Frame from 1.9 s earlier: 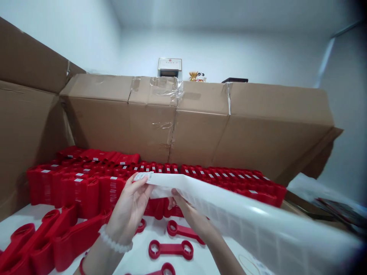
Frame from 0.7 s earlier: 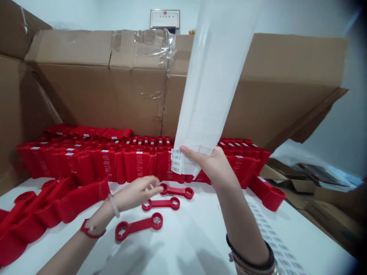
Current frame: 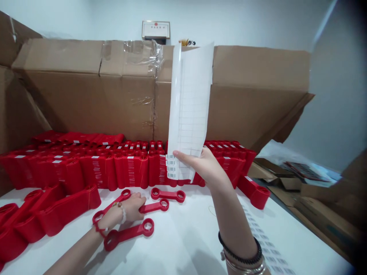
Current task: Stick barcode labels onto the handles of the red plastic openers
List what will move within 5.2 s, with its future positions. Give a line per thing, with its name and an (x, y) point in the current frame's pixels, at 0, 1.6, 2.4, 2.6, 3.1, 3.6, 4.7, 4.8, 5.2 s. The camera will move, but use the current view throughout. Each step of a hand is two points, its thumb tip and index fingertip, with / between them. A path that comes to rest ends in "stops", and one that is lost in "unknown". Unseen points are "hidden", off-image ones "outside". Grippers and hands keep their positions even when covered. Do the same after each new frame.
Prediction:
white barcode label sheet: (190, 115) (140, 142) (134, 148) (146, 140) (154, 116) (154, 119) (144, 124) stops
bunch of red plastic openers: (153, 207) (121, 171) (124, 171) (131, 159) (131, 149) (132, 151) (119, 159) stops
left hand: (142, 216)/(141, 210) (108, 175)/(100, 185) (116, 169)/(113, 161) (110, 158)/(104, 152) (142, 172)/(139, 173) (140, 180)/(142, 180) (107, 157)/(107, 163) stops
right hand: (172, 151)/(174, 147) (140, 175)/(140, 167) (133, 164)/(136, 170) (141, 155)/(145, 161) (143, 152)/(153, 165) (142, 153)/(150, 163) (137, 158)/(140, 166) stops

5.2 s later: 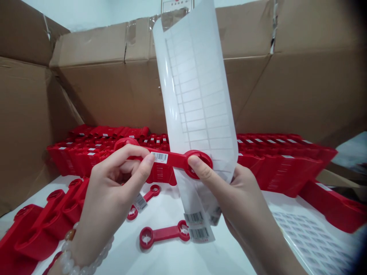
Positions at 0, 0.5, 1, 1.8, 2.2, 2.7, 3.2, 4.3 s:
white barcode label sheet: (196, 113) (197, 113) (198, 112) (211, 109) (188, 112) (186, 134) (186, 127) (193, 124)
bunch of red plastic openers: (164, 158) (165, 158) (165, 158) (169, 150) (150, 160) (162, 156) (162, 156) (166, 153)
left hand: (152, 156)/(151, 163) (153, 156)/(152, 166) (155, 158)/(152, 165) (148, 152)/(79, 139) (157, 156)/(103, 132) (139, 157)/(98, 116) (137, 150)/(101, 117) (156, 168)/(152, 157)
right hand: (189, 160)/(188, 170) (188, 163)/(186, 168) (183, 167)/(189, 172) (190, 160)/(195, 170) (178, 157)/(176, 176) (191, 151)/(184, 159) (191, 149)/(186, 158) (186, 152)/(188, 164)

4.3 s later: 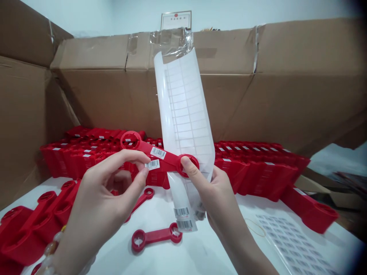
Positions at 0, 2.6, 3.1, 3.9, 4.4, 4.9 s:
white barcode label sheet: (185, 131) (179, 110) (188, 122) (192, 137) (213, 119) (213, 127)
bunch of red plastic openers: (161, 157) (162, 164) (161, 159) (168, 152) (172, 149) (175, 147)
right hand: (178, 156)/(180, 167) (180, 171)/(175, 171) (189, 162)/(183, 162) (190, 151)/(181, 153) (193, 153)/(190, 155) (199, 150)/(193, 149)

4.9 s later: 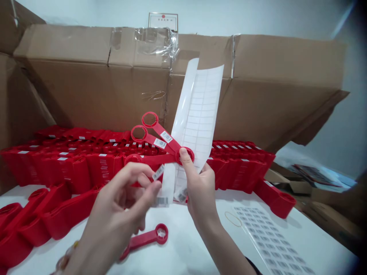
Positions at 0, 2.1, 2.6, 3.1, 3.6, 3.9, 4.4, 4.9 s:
white barcode label sheet: (195, 126) (217, 106) (187, 123) (165, 147) (171, 144) (172, 140) (170, 138) (186, 136)
bunch of red plastic openers: (159, 147) (156, 148) (141, 154) (136, 158) (141, 154) (141, 153) (136, 157) (149, 152)
left hand: (159, 179)/(154, 182) (136, 169)/(76, 138) (138, 164)/(92, 137) (127, 161)/(95, 134) (126, 161)/(95, 130) (122, 163)/(87, 127) (118, 157)/(81, 121) (120, 160)/(107, 159)
right hand: (182, 148)/(177, 148) (176, 159)/(177, 163) (166, 165)/(164, 158) (160, 156)/(155, 153) (167, 151)/(162, 154) (167, 151)/(160, 152) (161, 158)/(158, 152) (171, 156)/(168, 152)

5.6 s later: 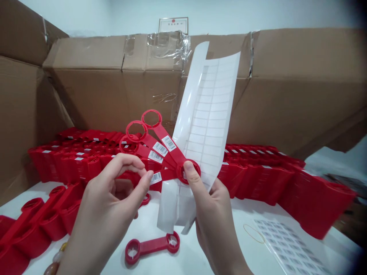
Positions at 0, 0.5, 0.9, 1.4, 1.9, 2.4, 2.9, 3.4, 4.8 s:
white barcode label sheet: (204, 130) (206, 129) (219, 114) (249, 94) (197, 150) (203, 136) (200, 141) (165, 175) outside
bunch of red plastic openers: (157, 159) (157, 158) (160, 157) (158, 159) (166, 150) (161, 153) (166, 148) (139, 203) outside
left hand: (154, 176)/(142, 168) (154, 173)/(142, 170) (151, 169)/(126, 167) (160, 170)/(141, 163) (150, 174)/(143, 147) (142, 157)/(130, 153) (156, 183)/(140, 200) (162, 221)/(168, 189) outside
right hand: (184, 165)/(178, 159) (184, 165)/(178, 164) (186, 170)/(183, 164) (178, 170)/(178, 175) (192, 155)/(183, 151) (186, 158)/(183, 155) (193, 152)/(184, 150) (163, 196)/(163, 193) outside

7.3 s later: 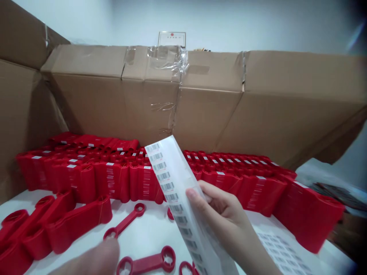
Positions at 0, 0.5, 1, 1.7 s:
white barcode label sheet: (185, 205) (172, 203) (172, 207) (185, 232)
right hand: (184, 192)/(178, 204) (177, 194)/(174, 211) (176, 195)/(176, 214) (174, 201)/(174, 212)

